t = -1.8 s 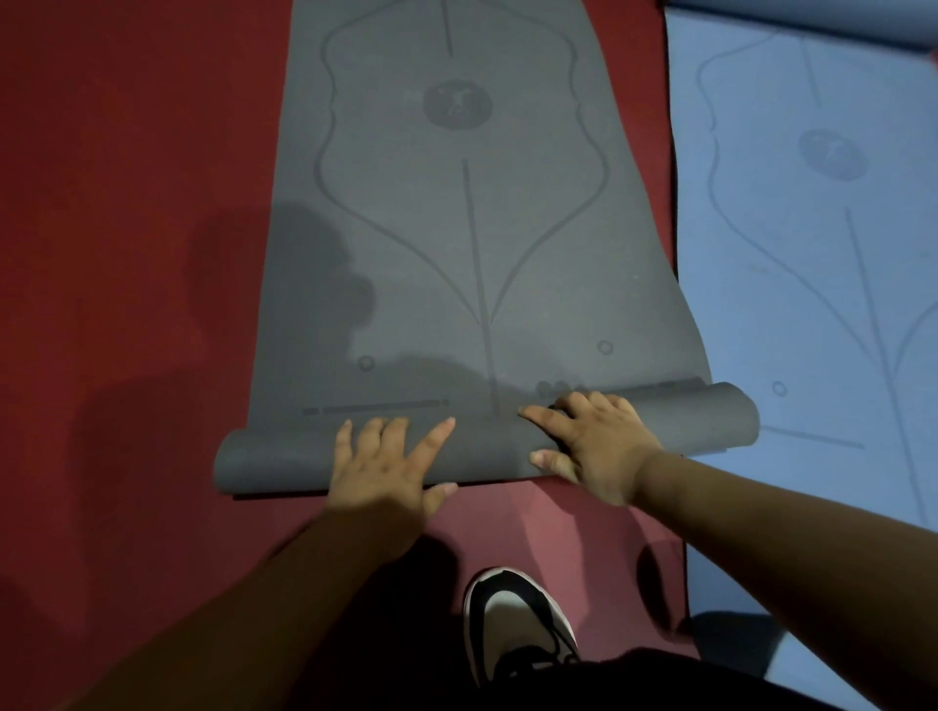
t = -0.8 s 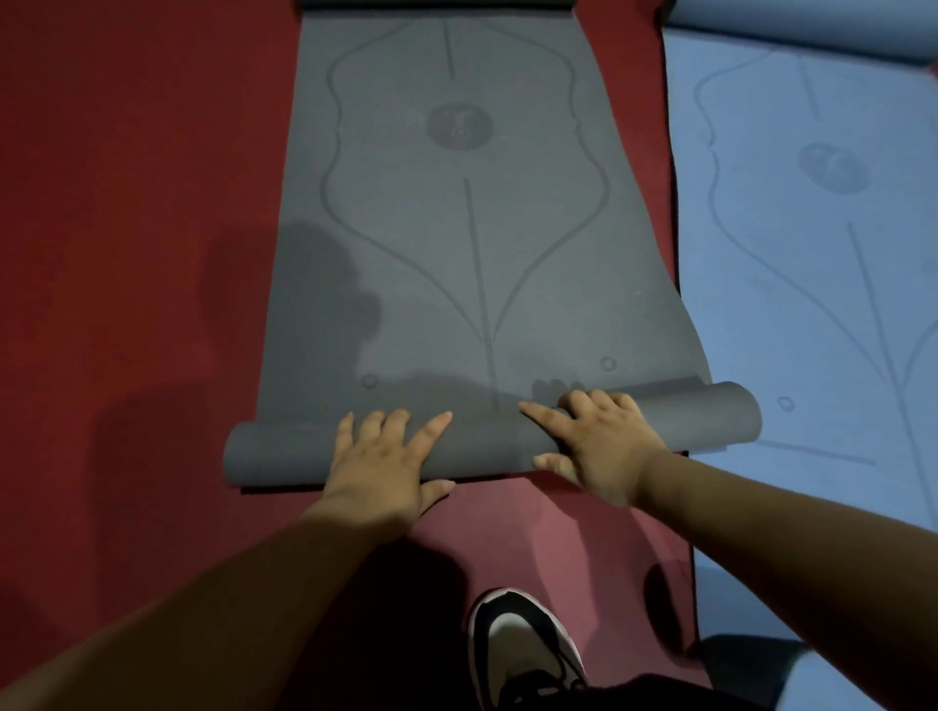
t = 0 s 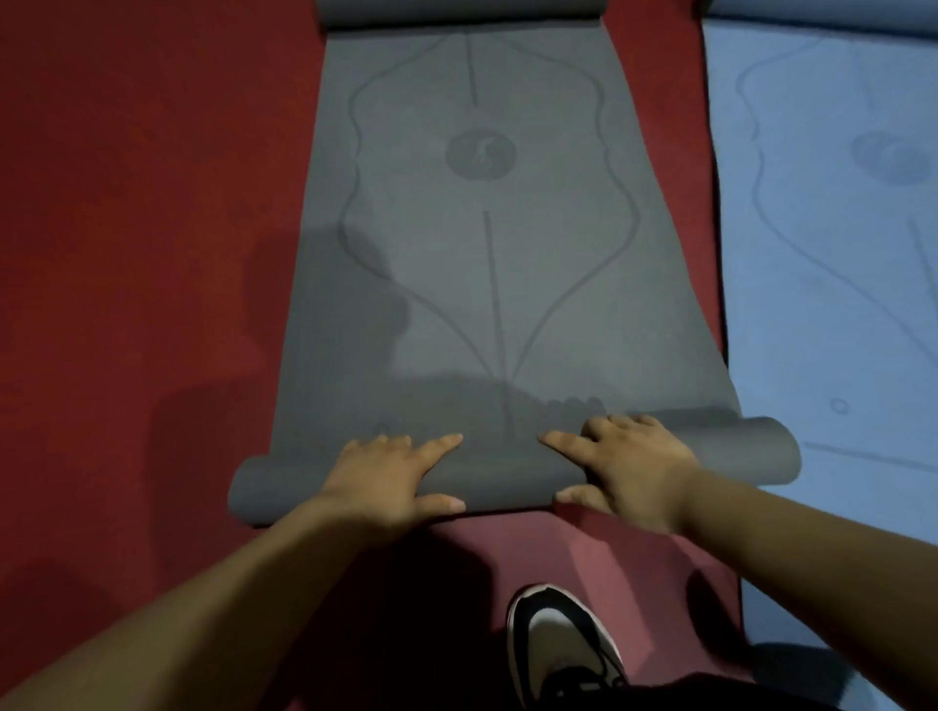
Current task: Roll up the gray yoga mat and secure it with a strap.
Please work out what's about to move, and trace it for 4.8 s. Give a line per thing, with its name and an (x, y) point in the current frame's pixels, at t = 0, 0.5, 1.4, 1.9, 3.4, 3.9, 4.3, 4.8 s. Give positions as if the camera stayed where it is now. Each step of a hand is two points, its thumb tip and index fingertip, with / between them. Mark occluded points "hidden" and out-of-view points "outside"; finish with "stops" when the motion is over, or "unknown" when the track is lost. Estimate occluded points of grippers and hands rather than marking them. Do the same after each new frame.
gray yoga mat: (495, 301) (473, 355) (475, 354) (474, 352) (471, 344) (470, 339) (469, 335) (470, 329)
left hand: (466, 499)/(455, 427) (452, 598)/(446, 518) (446, 588)/(430, 521) (446, 566)/(430, 494) (427, 546)/(416, 492) (420, 557)/(406, 500) (421, 531)/(404, 479) (417, 534)/(401, 479)
right hand: (560, 489)/(544, 427) (555, 585)/(535, 515) (545, 572)/(532, 497) (548, 562)/(537, 493) (558, 546)/(557, 484) (551, 524)/(548, 468) (553, 527)/(555, 469) (548, 505)/(547, 450)

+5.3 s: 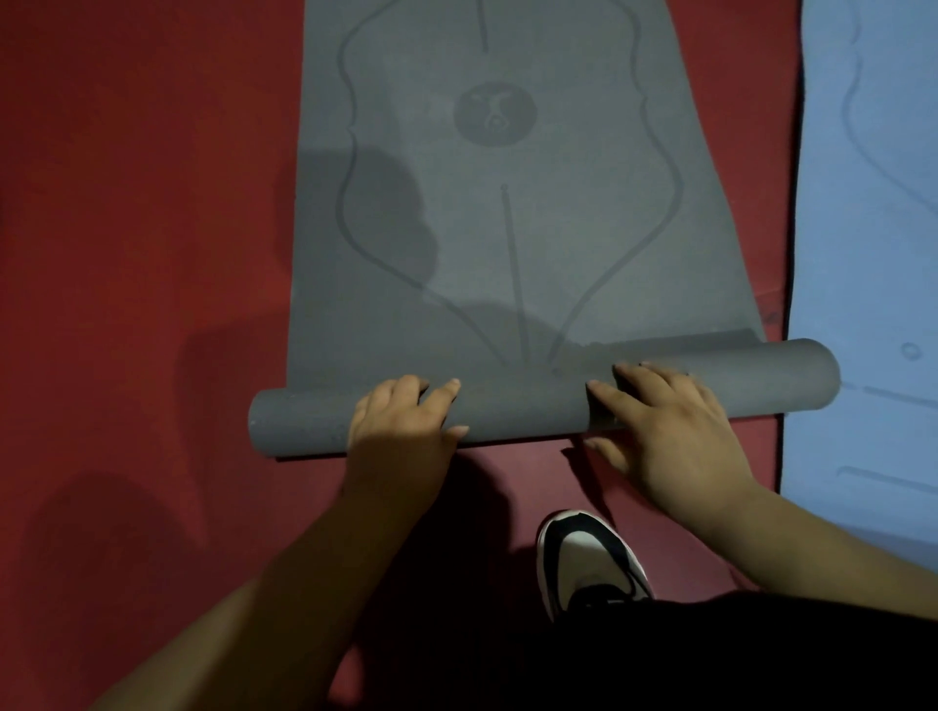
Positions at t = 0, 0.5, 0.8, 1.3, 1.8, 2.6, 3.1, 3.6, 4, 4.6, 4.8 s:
gray yoga mat: (516, 245) (515, 237) (515, 235) (513, 227) (513, 224) (514, 214) (512, 207) (510, 199) (508, 196) (509, 187) (509, 184)
left hand: (459, 426)/(438, 384) (457, 437)/(437, 384) (470, 426)/(441, 383) (465, 394)/(447, 343) (475, 415)/(447, 355) (487, 400)/(448, 326) (489, 376)/(447, 305) (486, 349)/(445, 277) (492, 386)/(468, 305) (498, 369)/(468, 292) (499, 359)/(468, 283)
right hand: (594, 445)/(598, 386) (593, 419)/(594, 368) (587, 407)/(590, 355) (588, 420)/(593, 362) (583, 391)/(586, 340) (564, 404)/(585, 325) (557, 375)/(580, 302) (546, 369)/(574, 280) (552, 360)/(576, 270) (559, 380)/(580, 296) (556, 370)/(579, 283)

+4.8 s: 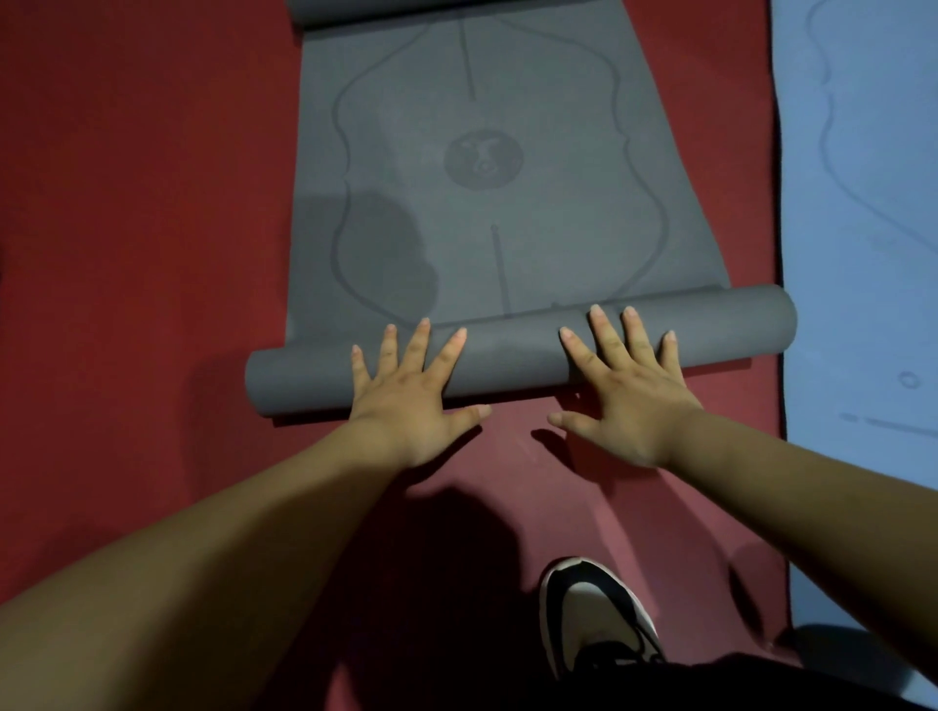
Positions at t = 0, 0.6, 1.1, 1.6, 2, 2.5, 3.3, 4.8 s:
gray yoga mat: (495, 230) (496, 223) (497, 218) (494, 257) (505, 364) (499, 358) (497, 348) (492, 323)
left hand: (491, 402)/(459, 325) (489, 381)/(455, 299) (482, 361)/(456, 295) (474, 415)/(447, 338) (491, 579)/(462, 479) (495, 590)/(466, 493) (486, 512)/(459, 441) (473, 426)/(446, 381)
right hand: (549, 412)/(569, 323) (546, 393)/(559, 292) (547, 358)/(555, 288) (559, 413)/(568, 339) (595, 573)/(595, 479) (576, 582)/(585, 494) (563, 504)/(566, 430) (576, 522)/(587, 448)

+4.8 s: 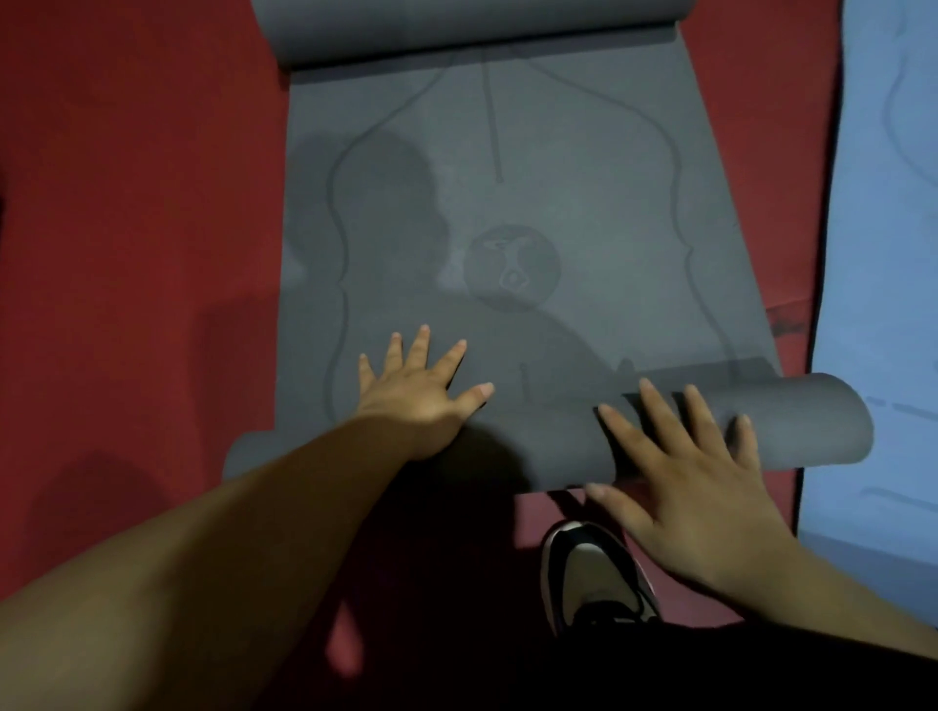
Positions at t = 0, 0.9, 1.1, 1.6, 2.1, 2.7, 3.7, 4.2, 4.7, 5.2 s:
gray yoga mat: (516, 279) (517, 260) (515, 257) (513, 249) (511, 231) (510, 219) (508, 201) (513, 194) (508, 186) (504, 179)
left hand: (488, 385)/(462, 338) (508, 490)/(471, 408) (511, 476)/(471, 391) (509, 450)/(467, 367) (505, 408)/(467, 336) (504, 363)/(461, 306) (500, 313)/(455, 274) (499, 423)/(464, 358) (501, 399)/(459, 320) (502, 362)/(459, 287)
right hand: (590, 486)/(604, 414) (581, 462)/(603, 390) (578, 445)/(600, 374) (575, 416)/(597, 345) (569, 379)/(592, 314) (559, 339)/(589, 277) (563, 300)/(590, 245) (580, 397)/(607, 319) (568, 372)/(600, 299) (563, 332)/(594, 266)

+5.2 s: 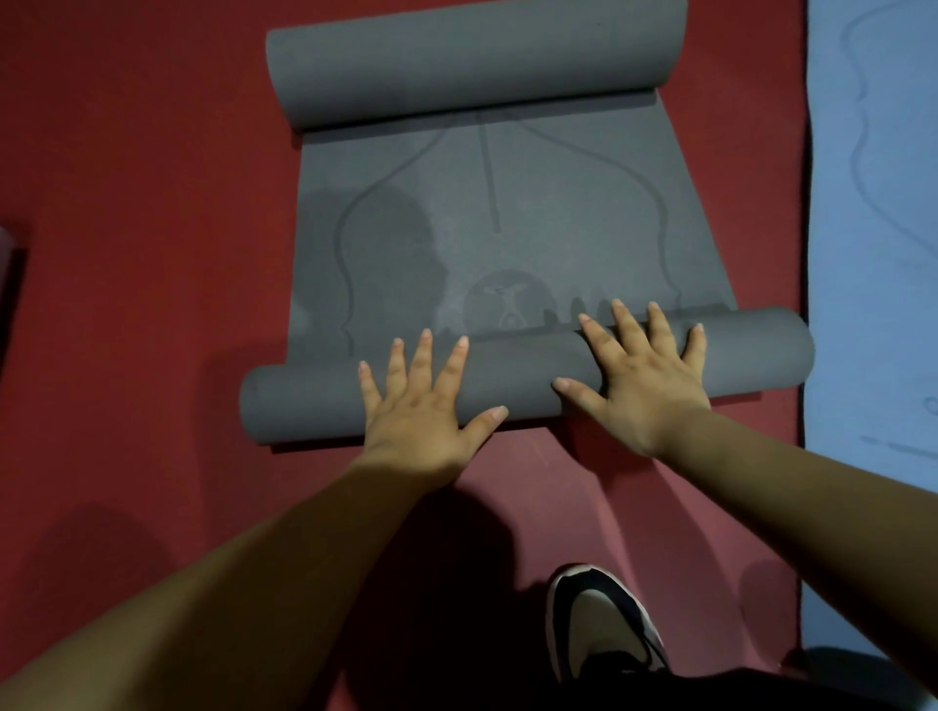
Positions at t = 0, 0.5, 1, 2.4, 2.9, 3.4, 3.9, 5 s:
gray yoga mat: (501, 235) (501, 226) (502, 220) (444, 363) (441, 353) (447, 346) (449, 339) (443, 314)
left hand: (502, 405)/(459, 333) (497, 361)/(458, 302) (490, 392)/(471, 309) (443, 559)/(425, 482) (438, 537)/(423, 462) (447, 530)/(426, 436) (444, 522)/(428, 422) (432, 466)/(419, 384)
right hand: (560, 376)/(588, 312) (552, 331)/(581, 279) (568, 394)/(567, 312) (523, 533)/(514, 463) (538, 561)/(513, 467) (523, 509)/(492, 423) (526, 522)/(491, 430) (508, 474)/(470, 396)

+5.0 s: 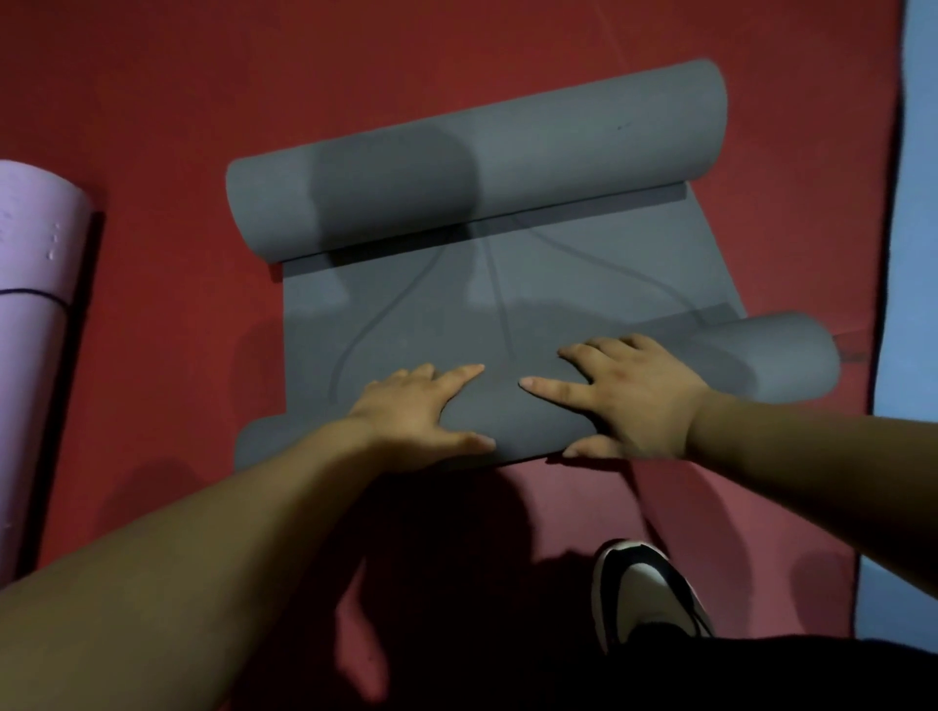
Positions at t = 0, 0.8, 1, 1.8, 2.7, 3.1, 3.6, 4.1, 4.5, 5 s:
gray yoga mat: (507, 286) (503, 272) (503, 269) (497, 261) (522, 446) (512, 416) (513, 417) (504, 401) (500, 386) (492, 358)
left hand: (491, 434)/(477, 355) (480, 422)/(463, 337) (479, 416)/(463, 331) (476, 406)/(448, 315) (474, 576)/(459, 474) (478, 545)/(462, 468) (467, 498)/(442, 414) (473, 480)/(440, 413) (465, 439)/(430, 371) (444, 383)/(419, 328)
right hand: (564, 446)/(528, 369) (571, 425)/(529, 346) (561, 416)/(522, 338) (580, 394)/(548, 313) (592, 554)/(550, 455) (576, 515)/(549, 439) (572, 434)/(563, 388) (566, 422)/(569, 367) (557, 434)/(563, 371) (538, 374)/(543, 304)

